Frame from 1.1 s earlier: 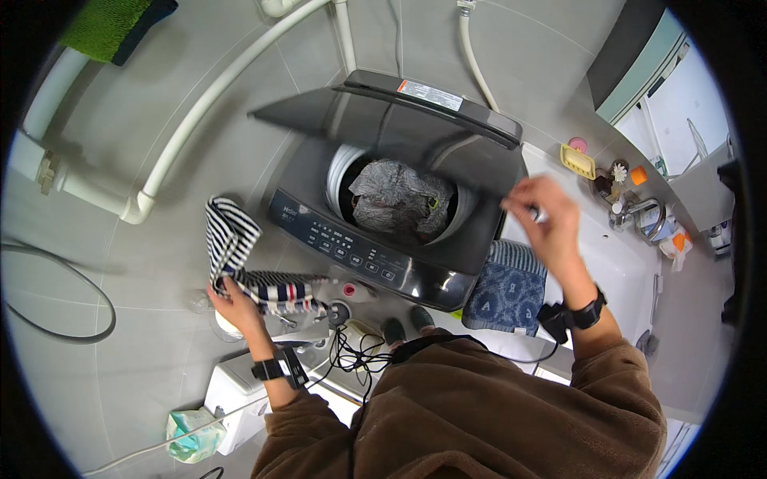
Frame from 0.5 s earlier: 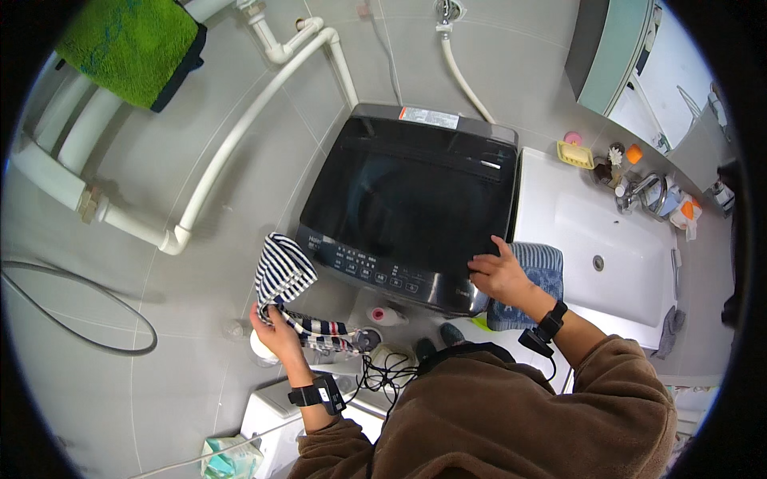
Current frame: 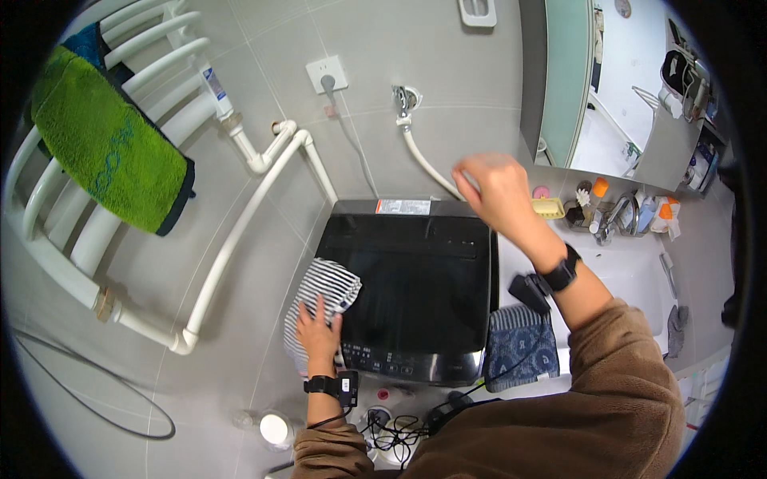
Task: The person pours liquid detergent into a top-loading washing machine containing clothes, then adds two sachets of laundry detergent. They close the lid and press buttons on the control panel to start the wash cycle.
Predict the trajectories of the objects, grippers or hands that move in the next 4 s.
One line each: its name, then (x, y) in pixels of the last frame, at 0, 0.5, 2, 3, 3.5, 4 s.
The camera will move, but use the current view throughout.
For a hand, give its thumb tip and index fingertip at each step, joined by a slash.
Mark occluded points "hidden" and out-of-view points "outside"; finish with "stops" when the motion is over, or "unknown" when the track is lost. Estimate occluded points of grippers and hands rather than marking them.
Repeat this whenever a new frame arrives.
navy and white striped cloth: (319, 305) (321, 308) (360, 258) stops
left hand: (334, 320)/(316, 299) (344, 315)/(327, 301) (355, 296)/(359, 281) (375, 391)/(371, 381) (343, 376)/(333, 354) (347, 378)/(343, 366)
right hand: (461, 183)/(464, 179) (386, 93)/(391, 91) (456, 323)/(453, 304) stops

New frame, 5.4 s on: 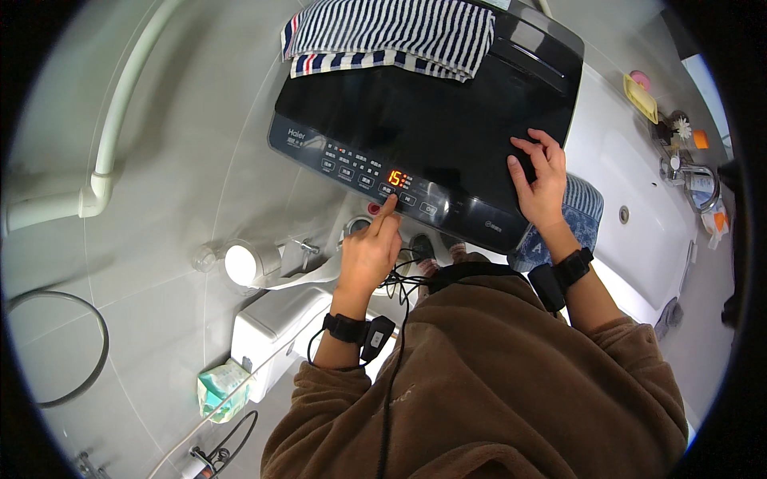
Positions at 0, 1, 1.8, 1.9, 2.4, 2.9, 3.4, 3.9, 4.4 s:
left hand: (391, 231)/(391, 223) (391, 225)/(389, 207) (386, 218)/(387, 188) (387, 219)/(387, 188) (384, 221)/(385, 193) (383, 232)/(385, 228) (382, 231)/(385, 218) (400, 237)/(403, 226) (383, 286)/(376, 277)

